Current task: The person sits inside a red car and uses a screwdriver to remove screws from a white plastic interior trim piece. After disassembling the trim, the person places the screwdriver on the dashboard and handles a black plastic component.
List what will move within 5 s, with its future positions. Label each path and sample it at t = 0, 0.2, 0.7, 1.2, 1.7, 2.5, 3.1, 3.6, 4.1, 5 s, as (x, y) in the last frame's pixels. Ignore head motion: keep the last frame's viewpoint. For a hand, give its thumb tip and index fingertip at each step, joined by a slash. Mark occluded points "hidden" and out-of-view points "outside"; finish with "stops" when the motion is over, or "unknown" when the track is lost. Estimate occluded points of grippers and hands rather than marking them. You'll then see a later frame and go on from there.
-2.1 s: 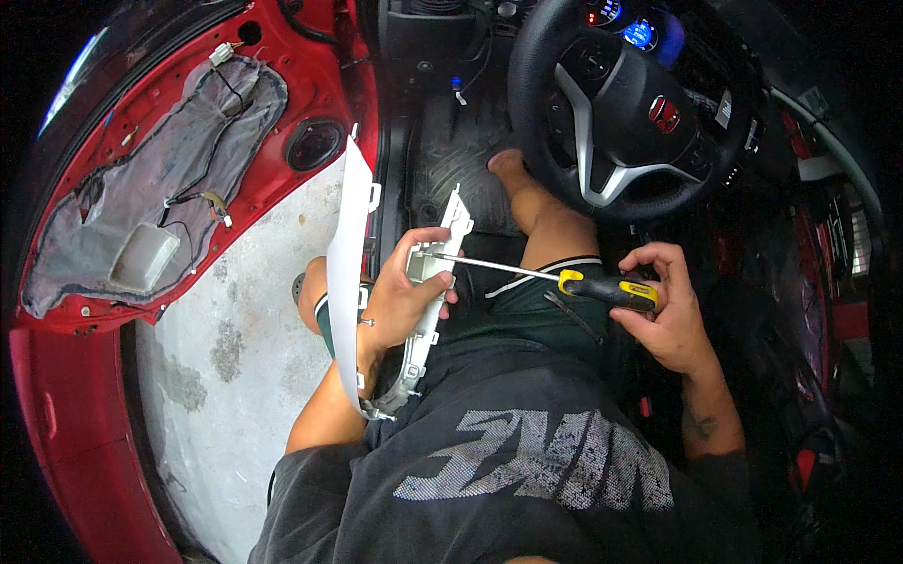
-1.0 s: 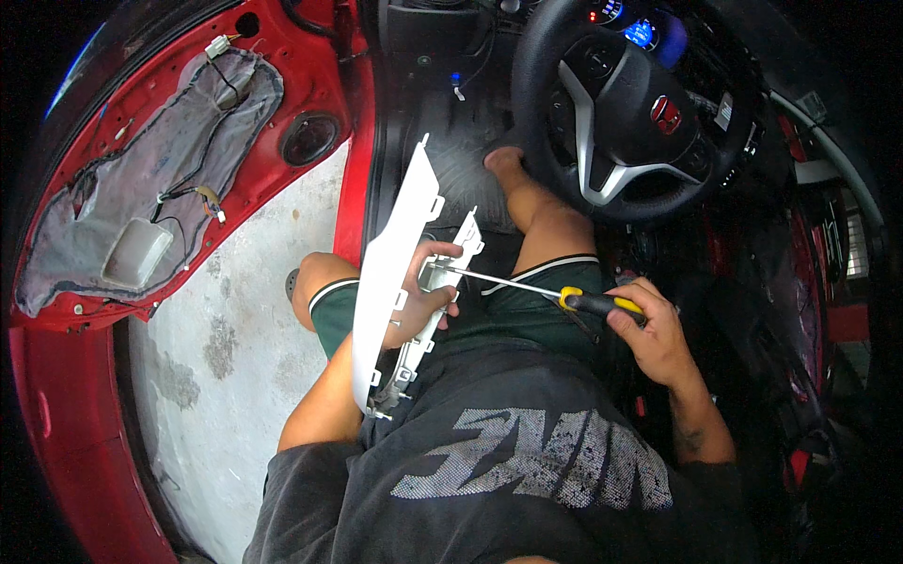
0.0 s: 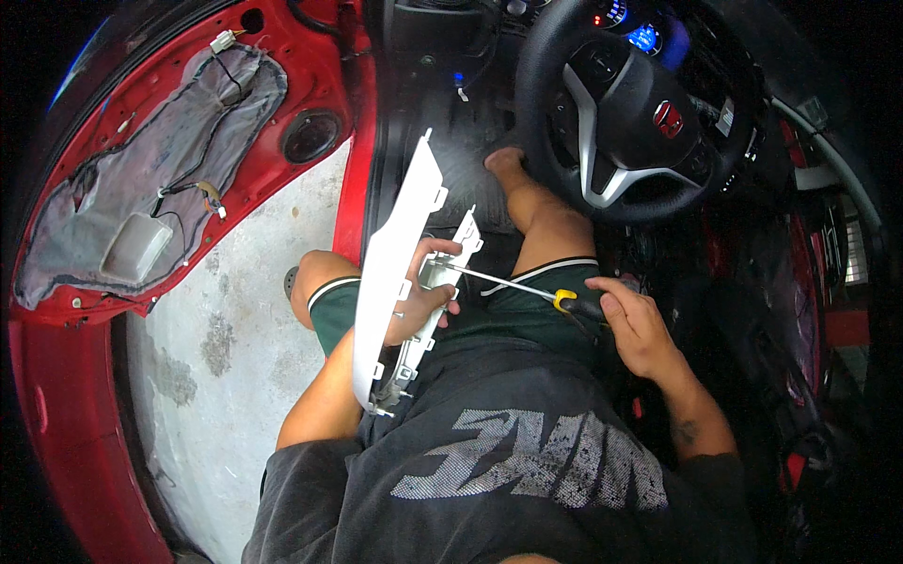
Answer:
white U-shaped plastic trim piece: (423, 331) (424, 329) (424, 327) (424, 318) (424, 313) (421, 313) (416, 311) (446, 325) (436, 321) (434, 325)
yellow and black screwdriver: (562, 298) (565, 291) (569, 277) (558, 273) (555, 277) (547, 279) (539, 289) (541, 317) (569, 304) (574, 300)
left hand: (451, 291)/(458, 254) (452, 291)/(459, 254) (454, 289)/(458, 249) (444, 288)/(449, 245) (440, 289)/(445, 245) (437, 290)/(442, 245) (436, 284)/(439, 240) (470, 308)/(482, 268) (464, 273)/(469, 254) (465, 274)/(469, 261)
right hand: (591, 317)/(602, 295) (597, 307)/(605, 282) (604, 295)/(617, 269) (602, 286)/(608, 276) (594, 294)/(603, 262) (599, 295)/(599, 278) (586, 309)/(595, 273) (538, 333)/(544, 307) (572, 325)/(575, 287) (583, 320)/(583, 284)

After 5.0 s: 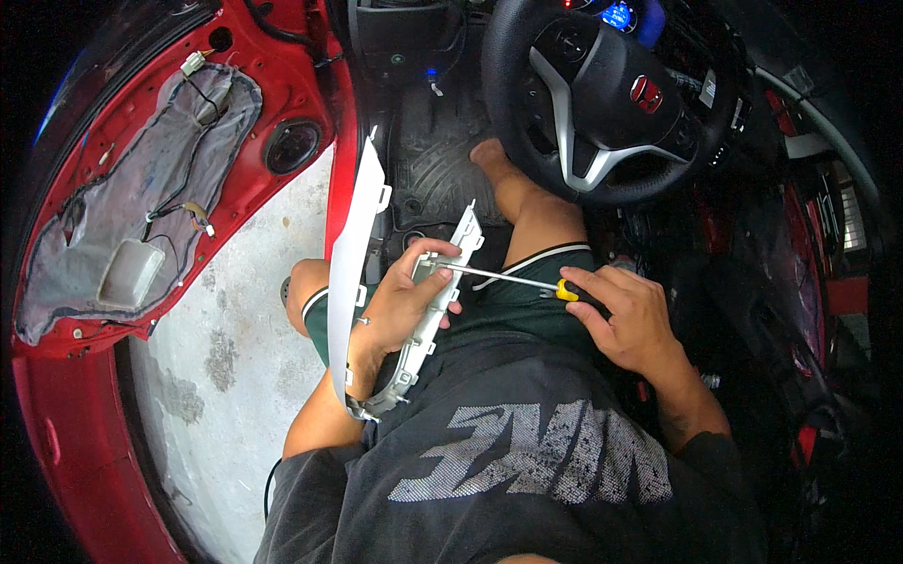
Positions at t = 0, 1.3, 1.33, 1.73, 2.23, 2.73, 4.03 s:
yellow and black screwdriver: (563, 289) (549, 263) (551, 261) (550, 254) (546, 256) (544, 247) (549, 268)
left hand: (451, 271)/(455, 258) (439, 267)/(438, 245) (439, 267)/(439, 245) (437, 270)/(438, 245) (436, 272)/(438, 246) (437, 271)/(439, 247) (441, 278)/(445, 253)
right hand: (574, 308)/(571, 271) (589, 280)/(596, 246) (588, 278)/(594, 246) (593, 271)/(604, 240) (604, 263)/(611, 235) (616, 250)/(610, 223) (604, 256)/(601, 257)

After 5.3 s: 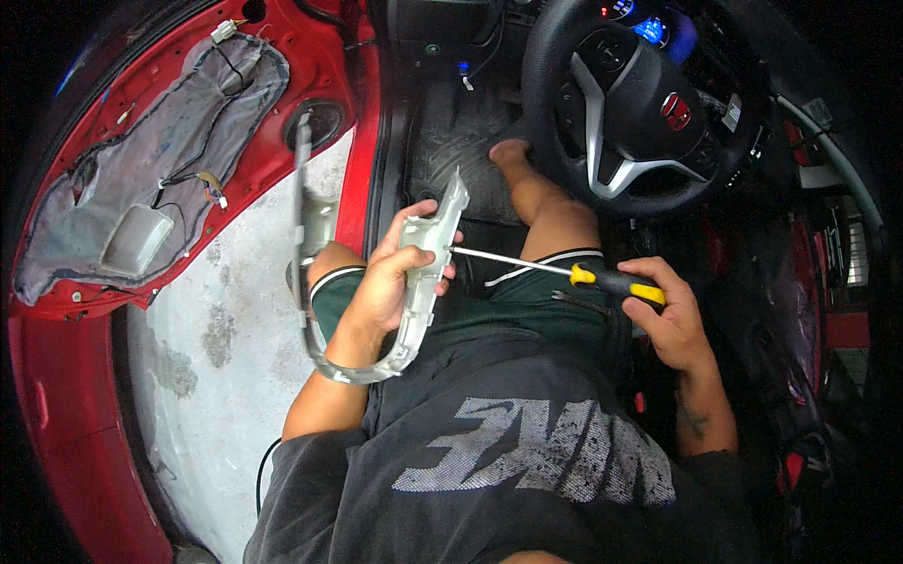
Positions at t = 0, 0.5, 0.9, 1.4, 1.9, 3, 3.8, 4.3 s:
yellow and black screwdriver: (580, 275) (573, 294) (574, 293) (567, 295) (558, 301) (561, 294) (558, 286) (559, 287)
left hand: (430, 257)/(437, 206) (420, 240)/(432, 199) (422, 245)/(433, 200) (431, 253)/(435, 208) (433, 257)/(437, 211) (437, 260)/(439, 215) (399, 207)/(431, 207) (398, 206)/(433, 209)
right hand: (624, 304)/(624, 269) (621, 325)/(623, 285) (626, 325)/(627, 282) (619, 319)/(632, 301) (593, 326)/(602, 300) (573, 318)/(584, 283) (564, 299)/(575, 275) (566, 293)/(571, 271)

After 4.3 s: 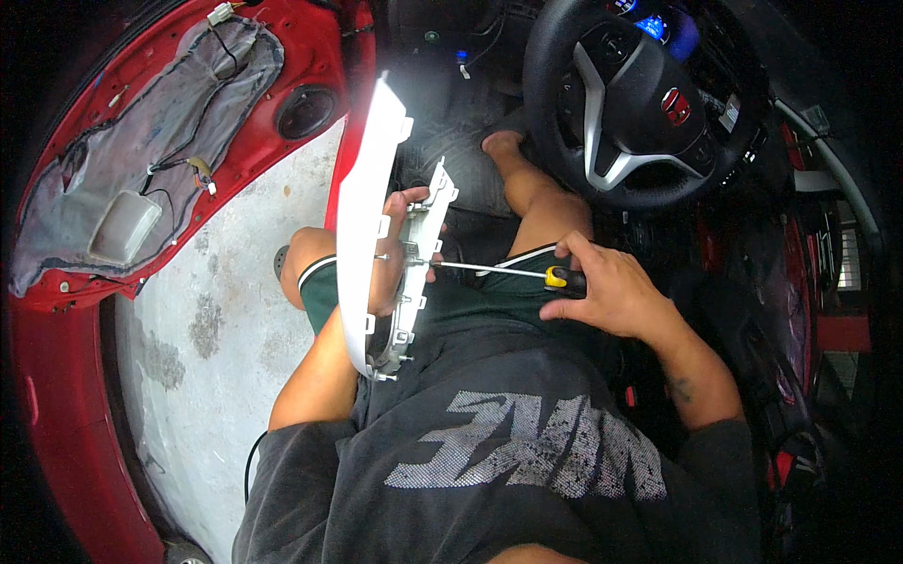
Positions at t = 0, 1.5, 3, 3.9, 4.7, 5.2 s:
white U-shaped plastic trim piece: (413, 282) (408, 279) (354, 195) (370, 214) (369, 213) (379, 207)
yellow and black screwdriver: (553, 278) (547, 272) (553, 168) (547, 172) (533, 177) (541, 211)
left hand: (392, 192)/(427, 197) (382, 191)/(419, 196) (256, 128)/(334, 88) (277, 132)/(344, 102) (296, 128)/(359, 108) (298, 140)/(344, 103)
right hand: (560, 284)/(566, 263) (562, 282)/(569, 261) (600, 207)/(609, 176) (605, 200)/(617, 164) (601, 204)/(615, 170) (556, 252)/(555, 224)

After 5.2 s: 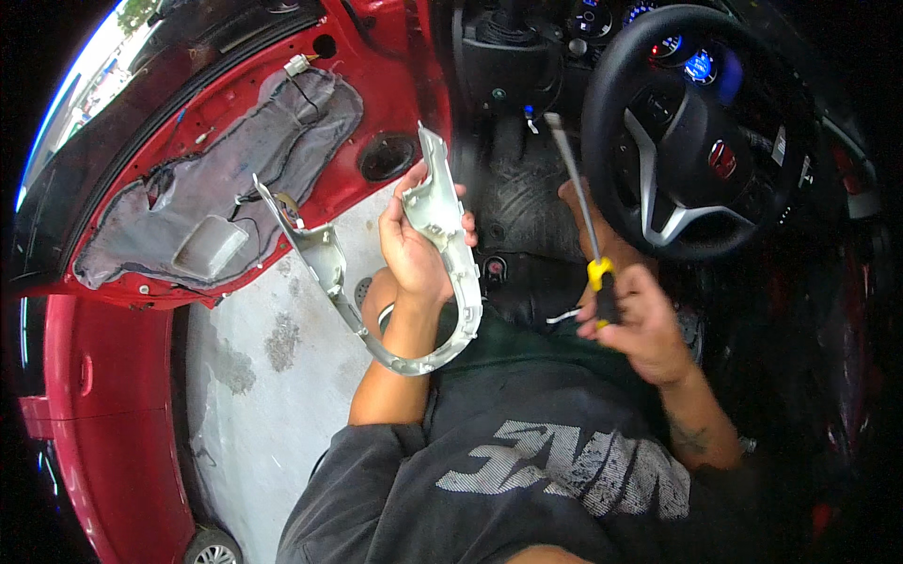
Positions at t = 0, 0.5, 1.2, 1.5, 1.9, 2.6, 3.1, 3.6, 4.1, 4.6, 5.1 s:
white U-shaped plastic trim piece: (459, 261) (493, 261) (449, 264) (425, 284) (434, 287) (436, 289) (437, 288) (435, 289) (445, 287) (455, 292) (451, 291)
yellow and black screwdriver: (600, 271) (529, 272) (557, 253) (600, 295) (599, 281) (597, 279) (595, 273) (588, 274) (589, 279) (595, 285) (586, 282)
left hand: (387, 198)/(426, 165) (389, 185)/(444, 140) (433, 237)/(458, 236) (397, 229)/(423, 222) (412, 228)/(438, 226) (420, 233)/(443, 233) (421, 234)/(444, 232) (422, 235)/(444, 235) (428, 238)/(450, 241) (446, 244)/(466, 248) (441, 243)/(461, 248)
right hand: (610, 309)/(612, 282) (499, 304)/(506, 302) (544, 279)/(548, 267) (601, 318)/(610, 280) (613, 303)/(617, 261) (641, 284)/(641, 279) (633, 291)/(633, 260) (635, 301)/(644, 265) (641, 284)/(639, 272) (650, 284)/(647, 250) (632, 294)/(641, 262)

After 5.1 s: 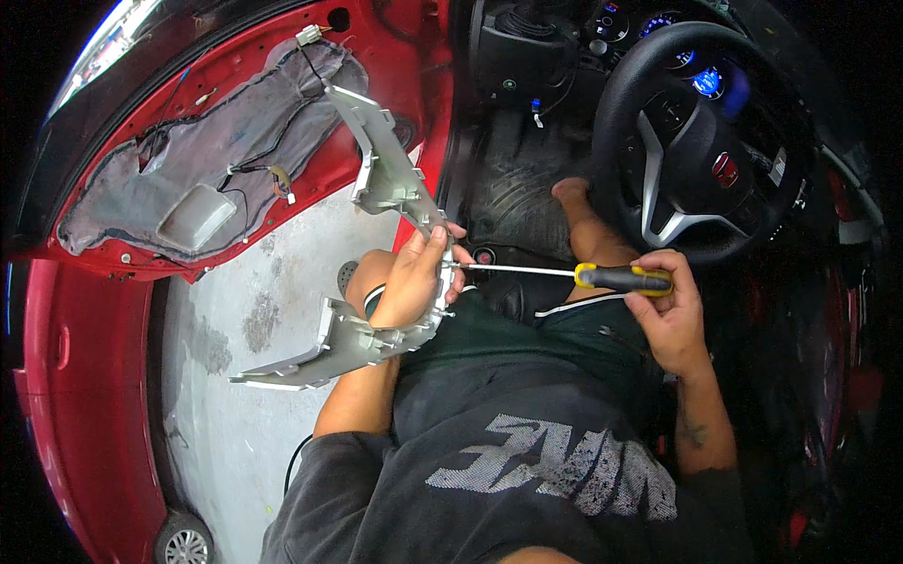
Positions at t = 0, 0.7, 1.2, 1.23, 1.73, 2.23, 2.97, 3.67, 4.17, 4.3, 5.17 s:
yellow and black screwdriver: (583, 275) (589, 273) (589, 284) (589, 285) (596, 283) (589, 287) (579, 301) (576, 300) (576, 310) (580, 311) (614, 295)
left hand: (438, 226)/(457, 234) (443, 227)/(465, 236) (443, 225)/(465, 234) (444, 224)/(466, 234) (451, 223)/(470, 231) (448, 225)/(467, 232) (439, 225)/(461, 235) (444, 230)/(463, 240) (448, 235)/(466, 245) (447, 234)/(464, 245) (433, 249)/(449, 236)
right hand: (628, 290)/(638, 259) (642, 277)/(644, 266) (633, 300)/(644, 281) (631, 300)/(644, 280) (644, 282)/(647, 277) (634, 311)/(644, 287) (622, 328)/(649, 336) (623, 317)/(631, 300) (625, 312)/(633, 336) (615, 321)/(622, 327) (669, 312)/(635, 306)

